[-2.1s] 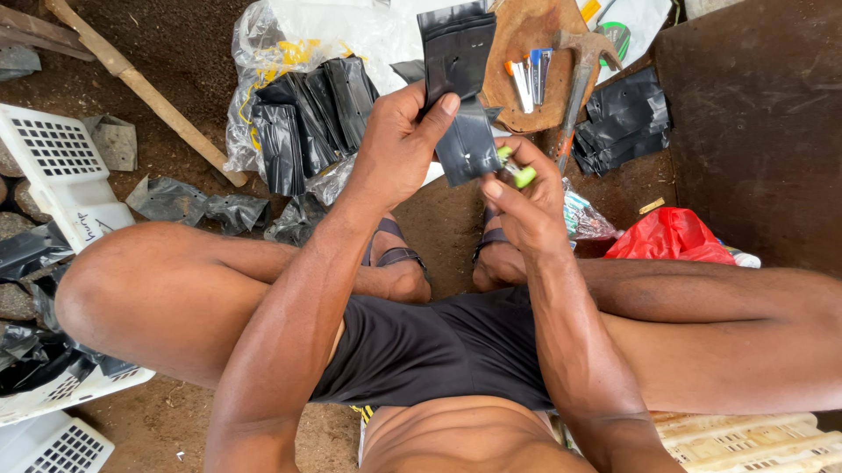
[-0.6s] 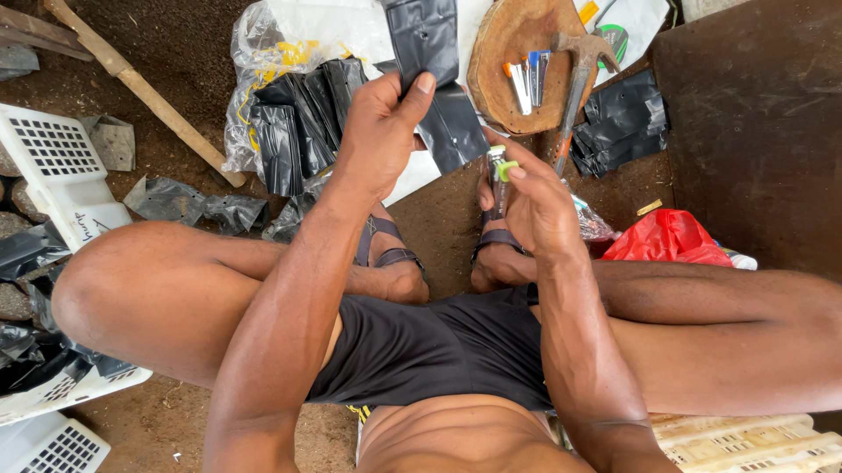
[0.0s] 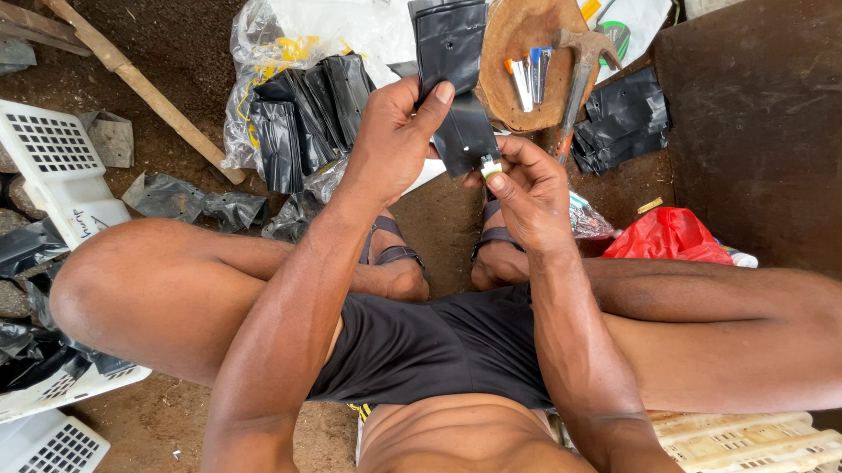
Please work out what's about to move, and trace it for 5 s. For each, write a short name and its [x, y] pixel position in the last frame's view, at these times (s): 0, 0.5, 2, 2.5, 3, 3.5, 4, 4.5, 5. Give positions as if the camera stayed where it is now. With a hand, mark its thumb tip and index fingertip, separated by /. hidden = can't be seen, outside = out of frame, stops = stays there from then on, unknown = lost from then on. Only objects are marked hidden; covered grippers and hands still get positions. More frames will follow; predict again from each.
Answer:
small green stapler: [491, 171] [491, 168] [546, 168] [492, 170] [491, 168] [495, 171] [567, 169] [545, 167] [491, 168]
black plastic seedling bag: [455, 87] [459, 89] [465, 98] [438, 82] [458, 88] [462, 95] [472, 94] [468, 103] [440, 84]
left hand: [448, 89]/[455, 109] [453, 89]/[459, 115] [458, 97]/[457, 126] [431, 74]/[443, 95] [452, 91]/[461, 113] [457, 94]/[460, 125] [466, 114]/[481, 129] [462, 104]/[462, 131] [432, 76]/[445, 89]
right hand: [490, 178]/[483, 144] [490, 175]/[486, 146] [508, 162]/[509, 166] [492, 175]/[482, 145] [488, 177]/[482, 148] [493, 183]/[488, 159] [519, 164]/[534, 137] [513, 161]/[511, 171] [490, 175]/[481, 143]

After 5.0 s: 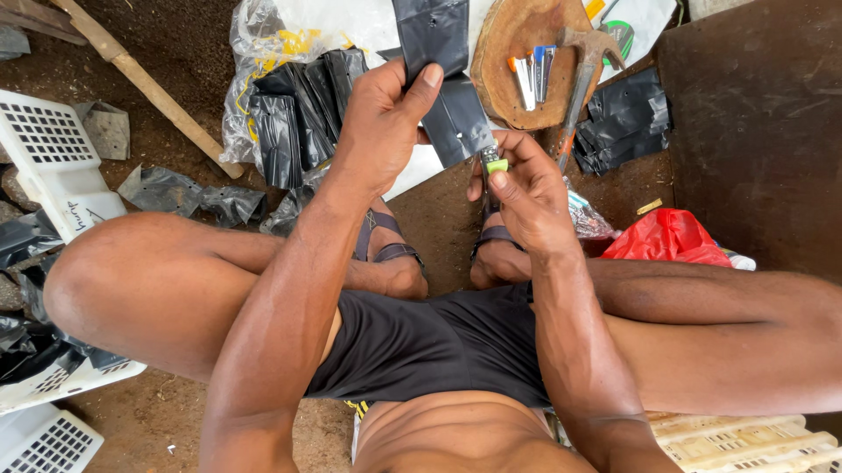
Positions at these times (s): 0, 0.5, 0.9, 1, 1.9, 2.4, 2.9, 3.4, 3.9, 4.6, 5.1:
small green stapler: [495, 166] [498, 166] [497, 164] [497, 164] [573, 154] [544, 162] [554, 150] [635, 145] [606, 116] outside outside
black plastic seedling bag: [445, 79] [467, 86] [469, 87] [471, 87] [471, 96] [467, 101] [472, 114] [579, 130] [649, 96] stops
left hand: [437, 71]/[450, 84] [460, 86]/[467, 107] [462, 90]/[471, 106] [462, 93]/[471, 110] [465, 96]/[476, 126] [465, 90]/[467, 123] [484, 116]/[507, 109] [502, 185]/[488, 171] [471, 374]/[460, 374] [439, 247]/[421, 264] [450, 184]/[426, 204]
right hand: [494, 172]/[485, 139] [494, 177]/[488, 144] [493, 177]/[489, 145] [493, 177]/[489, 147] [525, 145]/[533, 127] [500, 166]/[500, 159] [542, 138]/[517, 130] [601, 123]/[610, 125] [600, 94]/[593, 97] outside outside

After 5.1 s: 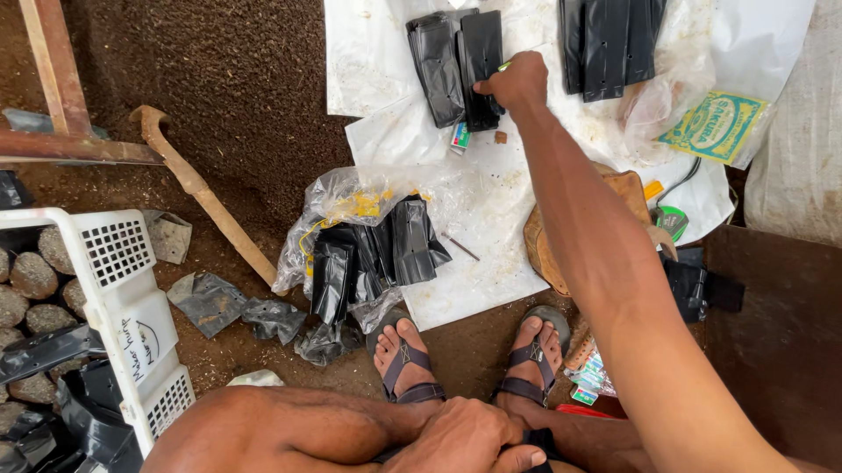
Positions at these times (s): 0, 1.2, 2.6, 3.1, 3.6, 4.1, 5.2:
small green stapler: [504, 68] [760, 452] outside outside outside outside outside
black plastic seedling bag: [482, 68] [525, 195] [552, 261] [550, 265] [552, 273] [530, 277] [528, 277]
left hand: [537, 459]/[502, 451] [602, 412]/[630, 380] outside/[659, 434] [595, 462]/[650, 421] outside/[653, 439] [602, 423]/[595, 403] [568, 443]/[607, 394]
right hand: [477, 88]/[506, 84] [697, 449]/[706, 406] [640, 460]/[646, 460] outside [630, 470]/[649, 470] [700, 448]/[734, 458] outside/[631, 472]

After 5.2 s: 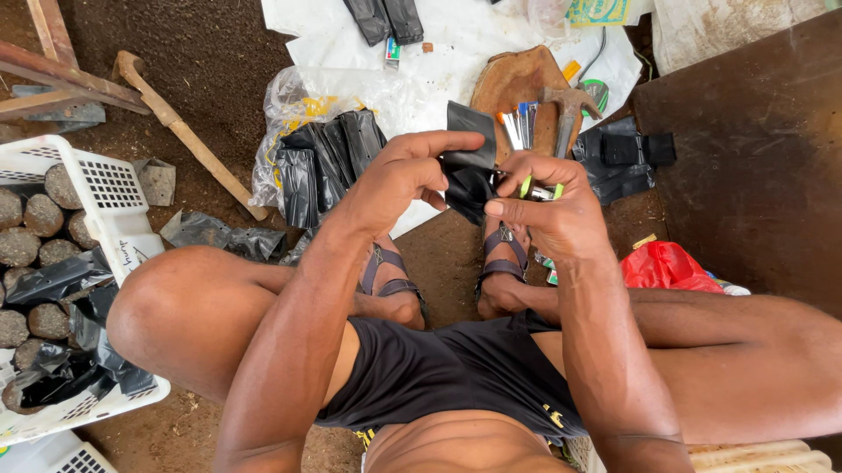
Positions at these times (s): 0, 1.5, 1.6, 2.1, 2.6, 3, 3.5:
small green stapler: [541, 191] [522, 190] [516, 193] [513, 199] [540, 181] [558, 177] [503, 222]
black plastic seedling bag: [468, 164] [473, 166] [472, 166] [474, 167] [470, 174] [459, 172] [457, 178]
left hand: [442, 175]/[477, 141] [463, 216]/[485, 165] [463, 219]/[484, 171] [454, 217]/[485, 173] [457, 213]/[478, 177] [446, 156]/[446, 182] [453, 145]/[458, 169]
right hand: [490, 208]/[505, 197] [474, 207]/[484, 186] [469, 201]/[484, 190] [471, 194]/[483, 188] [495, 174]/[506, 168] [514, 158]/[515, 140] [458, 217]/[450, 205]

